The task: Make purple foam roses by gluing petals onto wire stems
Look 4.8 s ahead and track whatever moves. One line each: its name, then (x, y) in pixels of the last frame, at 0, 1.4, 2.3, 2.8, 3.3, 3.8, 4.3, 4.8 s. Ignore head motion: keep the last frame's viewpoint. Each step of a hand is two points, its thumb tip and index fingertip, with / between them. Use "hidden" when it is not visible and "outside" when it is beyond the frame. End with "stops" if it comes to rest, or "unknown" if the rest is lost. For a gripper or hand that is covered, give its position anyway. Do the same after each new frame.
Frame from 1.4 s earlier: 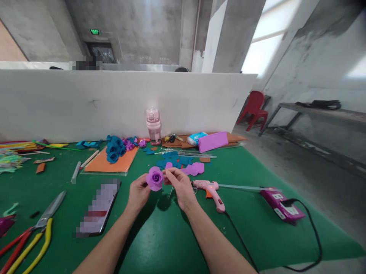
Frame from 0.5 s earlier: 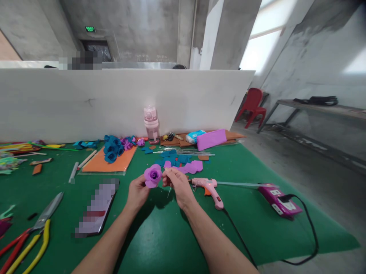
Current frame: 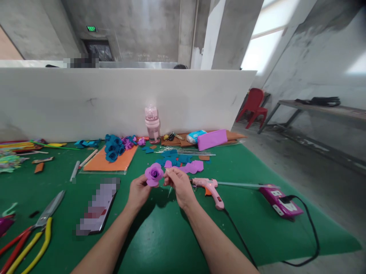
purple foam rose on wire stem: (154, 174) (152, 177) (144, 168) (149, 163) (148, 162) (157, 171) (156, 179) (166, 186)
purple foam petal: hidden hidden hidden (196, 166) (182, 174) (161, 187) (165, 191) (164, 214)
left hand: (155, 182)/(158, 180) (152, 178)/(153, 175) (154, 176)/(152, 175) (149, 176)/(151, 175) (147, 178)/(149, 174) (161, 187)/(161, 180) (162, 189)/(163, 184) (168, 207)/(163, 205)
right hand: (166, 169)/(166, 177) (159, 177)/(158, 173) (160, 177)/(159, 180) (195, 166)/(196, 165) unknown

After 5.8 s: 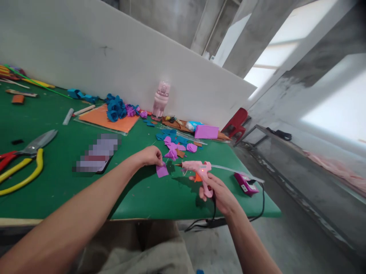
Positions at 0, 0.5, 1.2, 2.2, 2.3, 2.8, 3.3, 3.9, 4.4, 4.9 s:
pink hot glue gun: (200, 171) (186, 170) stops
right hand: (202, 174)/(196, 176) (187, 178)/(186, 181) (187, 177)/(185, 180) (187, 177)/(185, 180) (187, 177)/(185, 179) (188, 176)/(186, 176) (189, 176)/(188, 177) (186, 178)/(184, 177) (188, 177)/(186, 177) (189, 177)/(187, 178)

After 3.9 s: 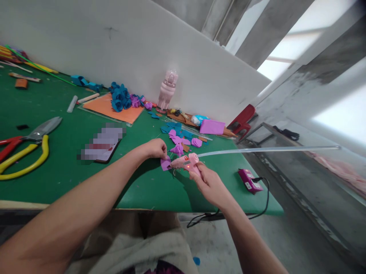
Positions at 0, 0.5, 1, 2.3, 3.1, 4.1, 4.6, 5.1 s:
purple foam rose on wire stem: (178, 149) (178, 149) (178, 149) (178, 139) (167, 106) (182, 125) (182, 137) (182, 133)
purple foam petal: (166, 164) (166, 163) (166, 164) (170, 159) (181, 129) (190, 130) (193, 127) (194, 126)
pink hot glue gun: (189, 164) (191, 163) (191, 163) (208, 160) (206, 164) stops
left hand: (168, 160)/(164, 159) (167, 160)/(164, 159) (167, 159)/(164, 159) (175, 153)/(169, 152) (167, 119)/(165, 121) (185, 137)/(179, 137) (178, 138)/(180, 137) (177, 137)/(178, 137)
right hand: (192, 172)/(189, 171) (194, 172)/(192, 172) (194, 171)/(192, 173) (211, 161)/(211, 170) (187, 130)/(186, 133) (192, 132)/(191, 136) (196, 129)/(192, 133) (197, 128)/(193, 132)

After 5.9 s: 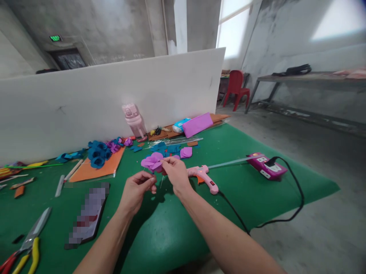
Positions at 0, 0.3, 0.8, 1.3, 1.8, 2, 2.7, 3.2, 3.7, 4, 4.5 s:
purple foam rose on wire stem: (153, 161) (152, 163) (152, 163) (150, 165) (150, 166) (150, 165) (147, 164) stops
right hand: (161, 161)/(160, 165) (160, 161)/(160, 165) (159, 161)/(159, 164) (160, 162)/(158, 162) (157, 161)/(157, 167) (158, 163)/(157, 166) (152, 171)/(149, 165) (153, 172)/(150, 168) (152, 172)/(150, 170) (152, 172)/(150, 170) (147, 174)/(147, 166)

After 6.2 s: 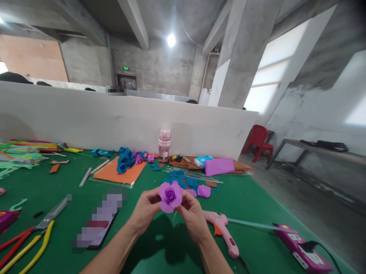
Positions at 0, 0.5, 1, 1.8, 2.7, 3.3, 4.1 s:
purple foam rose on wire stem: (170, 196) (171, 187) (171, 187) (171, 184) (165, 184) (169, 188) (166, 186)
pink hot glue gun: (221, 228) (221, 228) (221, 228) (221, 228) (221, 228) (217, 221) (204, 203)
left hand: (173, 205)/(172, 197) (172, 195)/(171, 192) (172, 194)/(172, 189) (172, 194)/(170, 192) (169, 194)/(168, 192) (172, 199)/(171, 196) (168, 197)/(169, 196)
right hand: (172, 204)/(174, 201) (174, 196)/(176, 191) (175, 196)/(177, 191) (172, 198)/(172, 198) (207, 206)/(206, 205) (225, 236)/(228, 235) (200, 220)/(197, 208)

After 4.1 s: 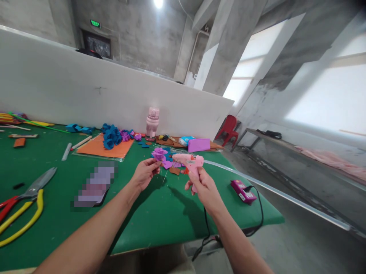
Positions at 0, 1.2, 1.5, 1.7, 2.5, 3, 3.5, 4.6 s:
pink hot glue gun: (191, 164) (185, 161) (185, 160) (185, 160) (185, 160) (184, 161) (184, 161) (183, 165)
right hand: (189, 172)/(186, 168) (184, 168)/(182, 171) (184, 168)/(182, 172) (184, 168)/(183, 172) (185, 168)/(183, 172) (184, 169)/(183, 172) (185, 168)/(183, 172) (184, 174)/(179, 175)

